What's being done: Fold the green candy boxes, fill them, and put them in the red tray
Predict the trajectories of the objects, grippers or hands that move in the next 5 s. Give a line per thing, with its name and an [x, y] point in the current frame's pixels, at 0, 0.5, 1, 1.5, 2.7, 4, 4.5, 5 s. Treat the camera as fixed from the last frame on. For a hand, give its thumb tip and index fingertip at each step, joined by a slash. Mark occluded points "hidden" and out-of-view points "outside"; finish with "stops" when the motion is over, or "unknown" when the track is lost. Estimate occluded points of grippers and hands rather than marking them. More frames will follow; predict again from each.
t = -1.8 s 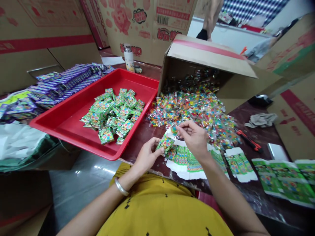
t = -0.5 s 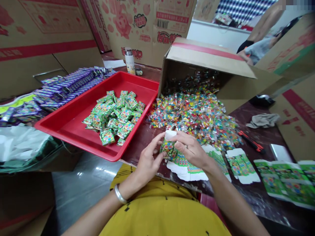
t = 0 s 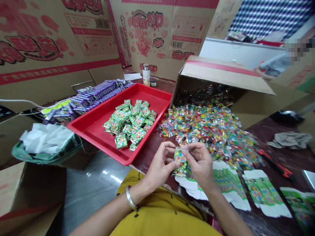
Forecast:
green candy box: [180, 159] [180, 162] [157, 132] hidden hidden hidden hidden hidden
green candy box: hidden hidden [181, 165] [182, 165] [183, 168] [178, 166] [177, 168] [172, 162]
left hand: [182, 163]/[176, 150] [179, 163]/[178, 146] [157, 132]/[158, 124] [181, 174]/[181, 152] [189, 180]/[193, 170] [178, 163]/[174, 154] [178, 166]/[179, 152] [171, 158]/[164, 153]
right hand: [184, 152]/[186, 150] [182, 148]/[185, 153] [198, 143]/[195, 132] [187, 155]/[187, 153] [185, 172]/[191, 170] [181, 155]/[184, 156] [181, 156]/[182, 160] [180, 143]/[181, 139]

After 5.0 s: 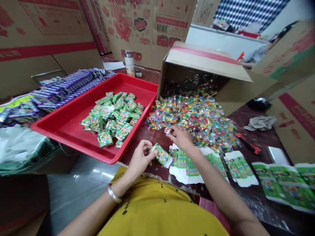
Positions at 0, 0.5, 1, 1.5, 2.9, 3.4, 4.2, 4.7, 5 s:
green candy box: [161, 155] [160, 144] [164, 140] [169, 150] [124, 116] stops
green candy box: [173, 156] [173, 156] hidden hidden [172, 157] [173, 160] [168, 150] [168, 154] [167, 156]
left hand: [159, 151]/[153, 146] [159, 148]/[160, 146] [165, 144]/[159, 129] unknown
right hand: [169, 134]/[170, 130] [175, 126]/[174, 125] [167, 136]/[165, 130] [172, 136]/[173, 136] [175, 146]/[174, 144] [183, 141]/[182, 143] [174, 151]/[176, 143] [172, 146]/[172, 143] [172, 144]/[175, 142]

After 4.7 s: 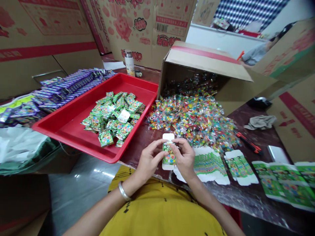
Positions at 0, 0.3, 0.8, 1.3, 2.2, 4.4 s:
green candy box: [168, 153] [167, 156] [167, 157] [160, 155] [164, 148] [165, 144]
clear candy packet: hidden hidden hidden [173, 135] [166, 136] hidden
left hand: [168, 153]/[167, 142] [167, 152]/[162, 143] [167, 155]/[166, 141] [158, 149]/[153, 147] [165, 154]/[163, 148] [174, 142]/[168, 130]
right hand: [172, 145]/[172, 143] [172, 144]/[175, 141] [169, 143]/[173, 147] [174, 138]/[175, 137] [168, 133]/[168, 138] [159, 161]/[165, 128]

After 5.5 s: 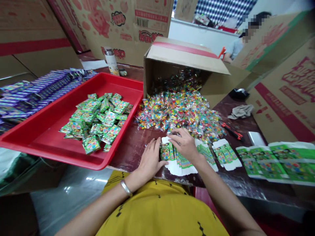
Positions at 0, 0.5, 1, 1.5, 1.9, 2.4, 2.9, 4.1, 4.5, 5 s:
green candy box: [165, 151] [164, 152] [161, 156] [158, 146] [156, 153] [154, 155] [151, 162] [157, 146] [156, 143] [155, 145]
left hand: [167, 162]/[162, 139] [163, 155]/[165, 147] [163, 168]/[168, 156] [158, 148]/[152, 138] [158, 154]/[157, 144] [154, 155]/[152, 143] [153, 158]/[153, 150] [157, 152]/[157, 145] [156, 150]/[155, 145] [153, 152]/[155, 140]
right hand: [170, 139]/[168, 137] [172, 134]/[172, 136] [163, 160]/[167, 157] [162, 144]/[162, 141] [159, 143]/[160, 147] [155, 143]/[158, 143] [156, 155]/[152, 152] [164, 131]/[161, 130] [163, 131]/[160, 133] [158, 139]/[157, 143]

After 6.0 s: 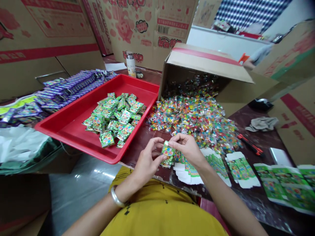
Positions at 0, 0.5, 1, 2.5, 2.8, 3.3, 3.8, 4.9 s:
green candy box: [168, 155] [153, 146] hidden hidden hidden hidden hidden hidden
green candy box: [176, 154] [176, 154] [176, 154] [168, 149] [170, 152] [167, 157] [164, 158] [155, 146]
left hand: [167, 156]/[164, 143] [153, 143]/[155, 134] [171, 159]/[169, 136] [170, 151]/[168, 148] [170, 154]/[167, 140] [167, 155]/[162, 143] [166, 157]/[167, 142] [157, 151]/[156, 145]
right hand: [169, 143]/[171, 144] [174, 147]/[170, 135] [181, 141]/[181, 140] [173, 148]/[172, 150] [172, 147]/[173, 140] [169, 145]/[173, 146] [171, 145]/[170, 151] [184, 133]/[180, 132]

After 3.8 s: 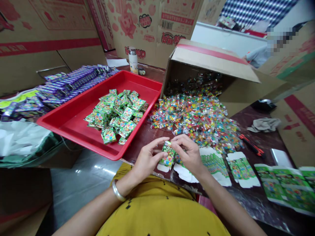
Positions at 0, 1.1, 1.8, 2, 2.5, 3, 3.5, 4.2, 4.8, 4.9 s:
green candy box: [167, 156] [157, 144] [169, 145] [168, 142] [169, 147] [167, 149] [158, 138] hidden hidden hidden
clear candy packet: hidden [185, 132] [171, 135] hidden hidden hidden hidden hidden hidden hidden
left hand: [168, 155]/[169, 140] [159, 149]/[158, 142] [169, 151]/[170, 142] [168, 149]/[168, 139] [171, 151]/[169, 140] [165, 152]/[165, 135] [157, 136]/[157, 127] [176, 164]/[176, 142] [171, 163]/[172, 143] [171, 162]/[173, 144]
right hand: [174, 143]/[173, 149] [186, 132]/[181, 130] [174, 130]/[176, 130] [171, 135]/[169, 135] [172, 139]/[171, 140] [169, 137]/[172, 139] [178, 141]/[175, 127] [182, 149]/[182, 142] [176, 156]/[178, 148] [177, 153]/[179, 149]

